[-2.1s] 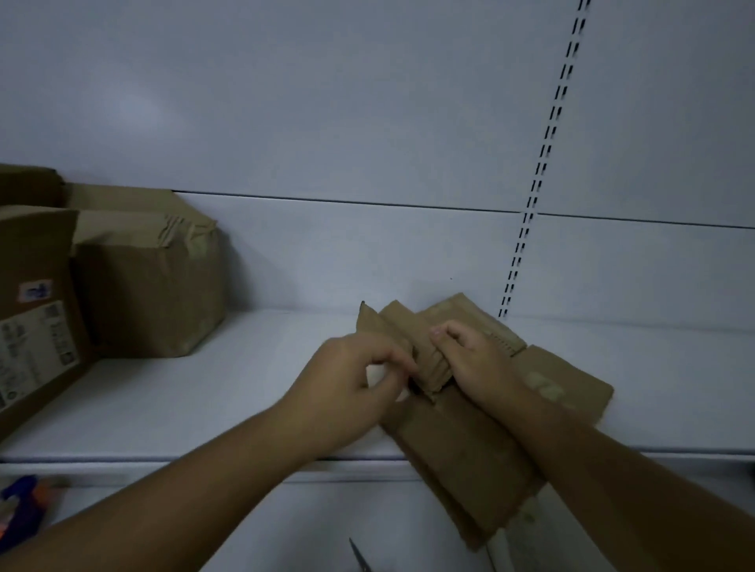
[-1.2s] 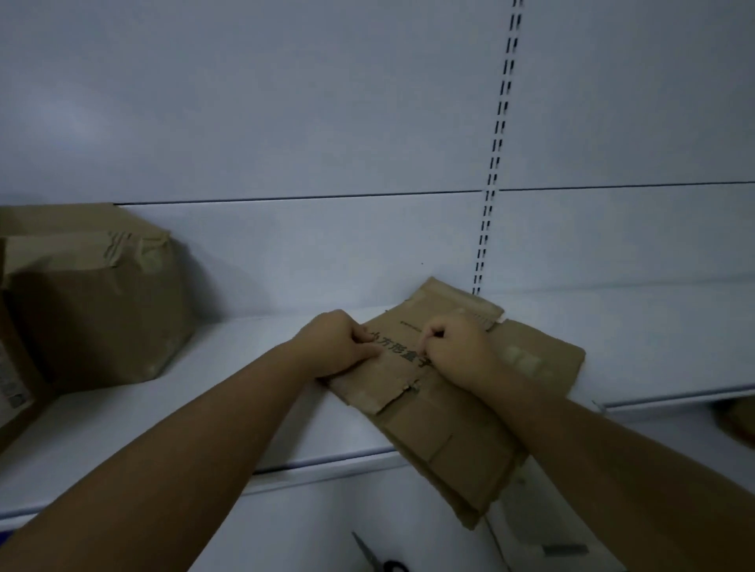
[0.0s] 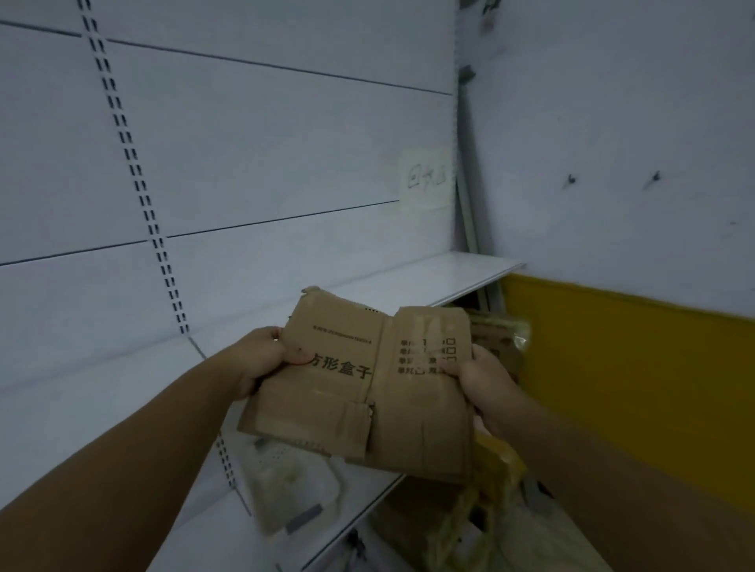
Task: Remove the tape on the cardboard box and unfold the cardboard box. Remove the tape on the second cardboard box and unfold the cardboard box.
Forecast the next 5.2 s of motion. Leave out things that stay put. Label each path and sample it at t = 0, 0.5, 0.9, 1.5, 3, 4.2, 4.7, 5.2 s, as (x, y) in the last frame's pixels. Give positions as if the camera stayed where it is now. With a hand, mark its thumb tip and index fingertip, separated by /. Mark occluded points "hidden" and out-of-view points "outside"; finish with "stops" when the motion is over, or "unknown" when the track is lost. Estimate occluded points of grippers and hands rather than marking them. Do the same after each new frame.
flattened cardboard box with printed characters: (368, 383) (511, 322) (557, 307) (520, 271) (498, 249) (480, 262) (492, 251) hidden
left hand: (320, 359)/(310, 345) (449, 294)/(456, 295) (498, 281)/(505, 281) (470, 254)/(475, 256) (453, 239)/(442, 235) (464, 251)/(454, 251) (443, 254)/(423, 254) (363, 278)/(328, 272)
right hand: (437, 357)/(433, 347) (570, 297)/(562, 294) (613, 286)/(606, 282) (559, 251)/(557, 256) (526, 240)/(522, 236) (473, 254)/(463, 251) (452, 254)/(436, 246) (385, 295)/(355, 279)

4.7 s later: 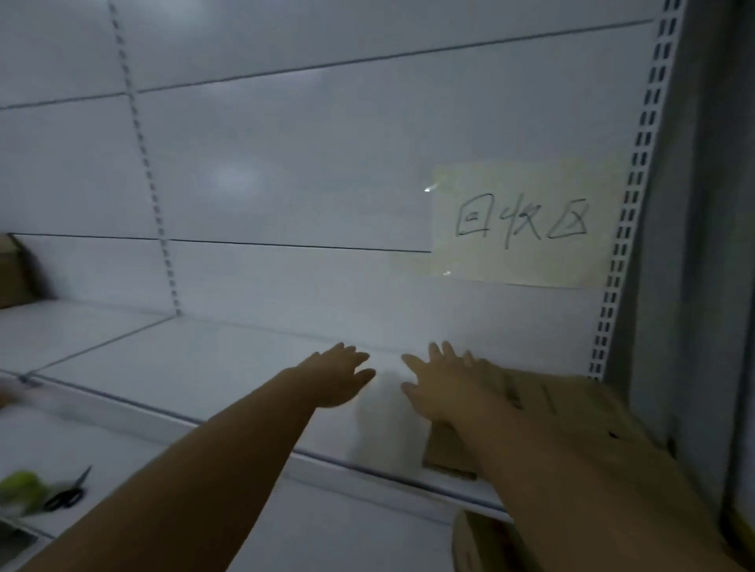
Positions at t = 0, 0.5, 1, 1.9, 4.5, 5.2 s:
small cardboard box with shipping label: hidden outside outside outside (44, 317) outside
strip of clear packing tape: hidden hidden hidden hidden (24, 289) outside
left hand: (374, 368)/(368, 348) (43, 336)/(59, 313) outside outside outside outside
right hand: (403, 376)/(406, 346) (91, 372)/(113, 334) outside outside (12, 318)/(37, 304) outside

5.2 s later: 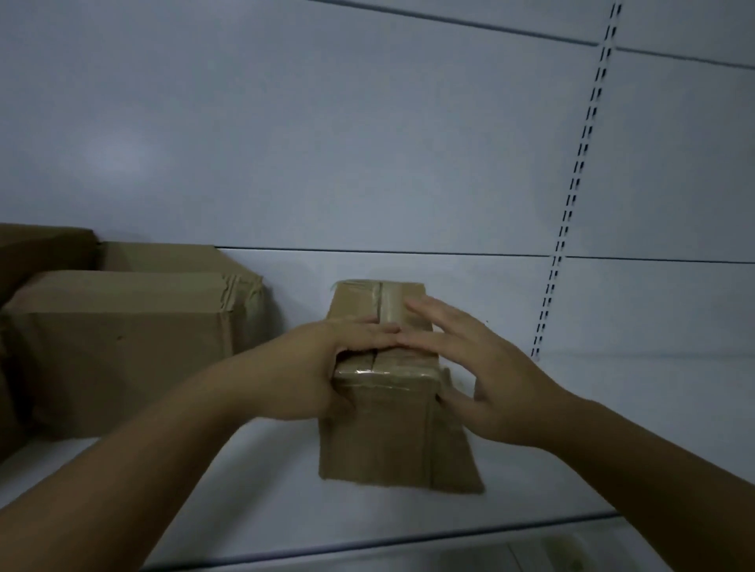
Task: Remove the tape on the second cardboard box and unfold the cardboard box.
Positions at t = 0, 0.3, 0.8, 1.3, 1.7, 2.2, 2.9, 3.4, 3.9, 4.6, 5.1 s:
small cardboard box with shipping label: (383, 395) (373, 392) (374, 391) (363, 383) (368, 382) (392, 387) (384, 385) (398, 386) (390, 370) (382, 373) (391, 370)
strip of clear packing tape: (387, 354) (385, 343) (383, 340) (378, 338) (382, 333) (404, 310) (377, 332) (402, 336) (403, 320) (404, 327) (414, 329)
left hand: (353, 406)/(413, 334) (373, 393)/(402, 325) (370, 373)/(374, 368) (365, 349)/(361, 352) (363, 326)/(379, 310) (431, 369)/(430, 355) (365, 263)/(393, 282) (373, 404)/(380, 318) (427, 396)/(424, 332) (424, 400)/(420, 332) (437, 401)/(416, 322)
right hand: (422, 376)/(395, 322) (421, 386)/(397, 334) (416, 367)/(397, 332) (405, 353)/(390, 332) (415, 368)/(391, 334) (429, 343)/(405, 315) (425, 336)/(397, 336) (448, 332)/(418, 326) (415, 385)/(410, 353) (424, 366)/(417, 363) (428, 331)/(427, 331)

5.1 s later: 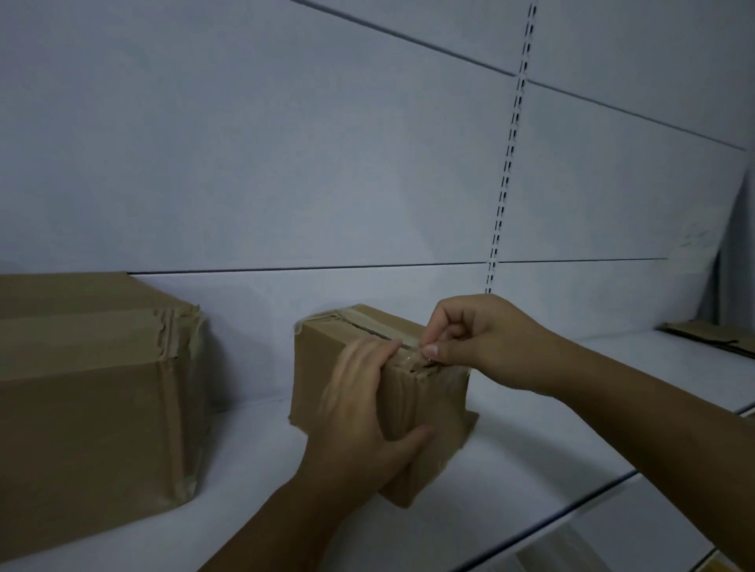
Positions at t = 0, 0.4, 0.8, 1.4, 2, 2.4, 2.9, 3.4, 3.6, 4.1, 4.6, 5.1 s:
small cardboard box with shipping label: (387, 399) (391, 397) (399, 399) (403, 396) (410, 404) (400, 413) (401, 417) (396, 411) (397, 415) (417, 435) (427, 437) (390, 442)
strip of clear packing tape: (407, 350) (414, 346) (407, 344) (422, 345) (426, 331) (405, 380) (402, 358) (398, 342) (404, 328) (430, 328) (479, 303) (562, 275)
left hand: (435, 423)/(401, 341) (423, 424)/(407, 350) (426, 421)/(409, 345) (429, 415)/(418, 356) (373, 415)/(402, 366) (350, 390)/(379, 373) (368, 382)/(391, 362) (367, 381)/(395, 375) (350, 386)/(377, 395) (410, 343)/(394, 364) (456, 421)/(409, 332) (357, 371)/(413, 340)
right hand: (421, 350)/(424, 350) (421, 341)/(422, 337) (403, 350)/(403, 336) (439, 330)/(439, 330) (433, 289)/(431, 306) (419, 399)/(394, 366) (401, 345)/(407, 366) (399, 315)/(395, 333) (409, 292)/(404, 319) (469, 278)/(450, 290) (532, 263)/(529, 256) (573, 257)/(577, 267)

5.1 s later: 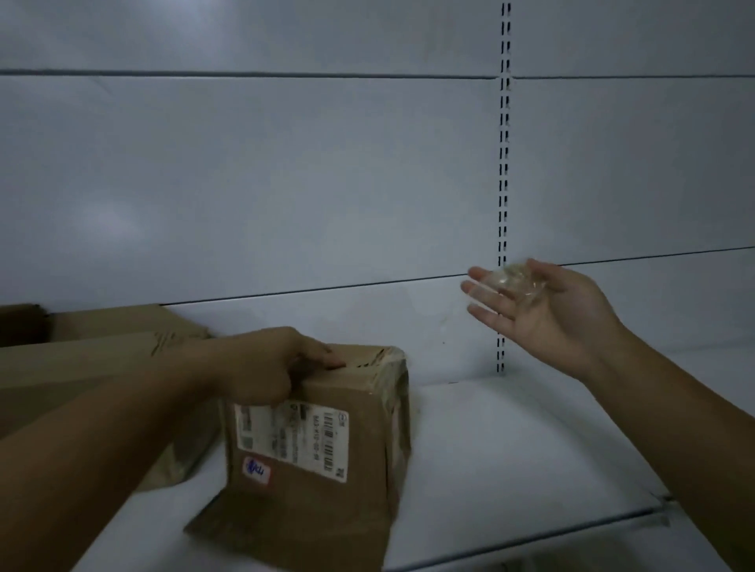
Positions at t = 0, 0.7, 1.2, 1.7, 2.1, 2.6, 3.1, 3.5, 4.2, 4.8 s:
small cardboard box with shipping label: (316, 451) (338, 440) (342, 433) (341, 433) (334, 434) (338, 434) (336, 433) (337, 434) (350, 439) (354, 437)
strip of clear packing tape: (510, 285) (520, 294) (464, 422) stops
left hand: (287, 384)/(355, 357) (379, 387)/(378, 355) (391, 383)/(384, 351) (363, 393)/(393, 347) (355, 408)/(391, 383) (356, 405)/(395, 349) (359, 414)/(393, 351) (360, 423)/(403, 356) (343, 422)/(402, 373) (340, 416)/(401, 370)
right hand: (513, 266)/(505, 277) (512, 304)/(532, 278) (476, 312)/(469, 288) (379, 416)/(416, 371) (371, 401)/(405, 380) (406, 398)/(401, 380) (399, 400)/(400, 387) (423, 369)/(387, 356) (391, 398)/(391, 398) (405, 337)/(394, 312)

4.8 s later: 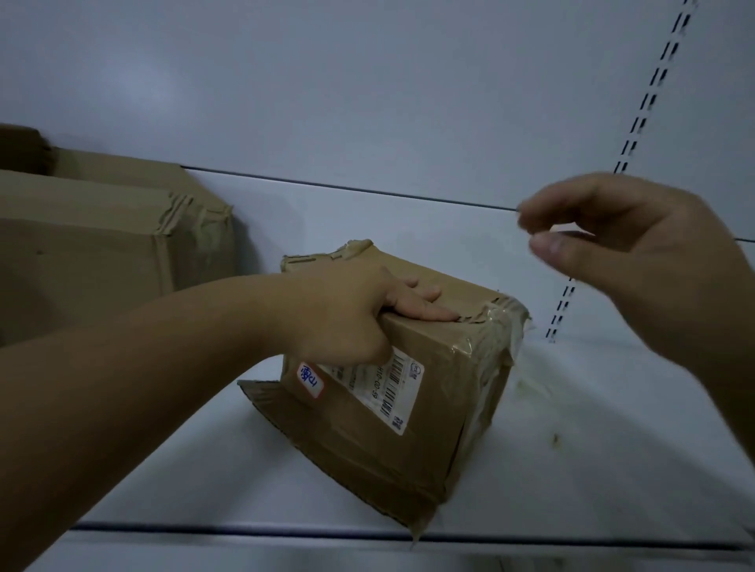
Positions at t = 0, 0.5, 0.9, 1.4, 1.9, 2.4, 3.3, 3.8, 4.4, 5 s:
small cardboard box with shipping label: (395, 375) (382, 378) (380, 378) (372, 376) (370, 371) (364, 369) (376, 392) (401, 393) (406, 395) (408, 355)
strip of clear packing tape: (533, 399) (533, 399) (533, 399) (497, 341) (504, 353) (509, 373) (480, 335) (522, 369) (287, 416) (325, 427)
left hand: (381, 346)/(475, 309) (385, 339)/(461, 324) (391, 338)/(449, 335) (388, 335)/(471, 306) (393, 337)/(474, 298) (385, 332)/(476, 299) (515, 415)/(496, 280) (428, 400)/(484, 303) (342, 324)/(376, 309) (322, 375)/(289, 278)
right hand: (529, 259)/(516, 219) (451, 354)/(458, 358) (444, 361)/(463, 356) (466, 357)/(468, 353) (401, 363)/(432, 413) (476, 377)/(527, 405) (507, 326)/(520, 363) (618, 367)/(626, 395) (377, 331)/(344, 266) (341, 329)/(355, 263)

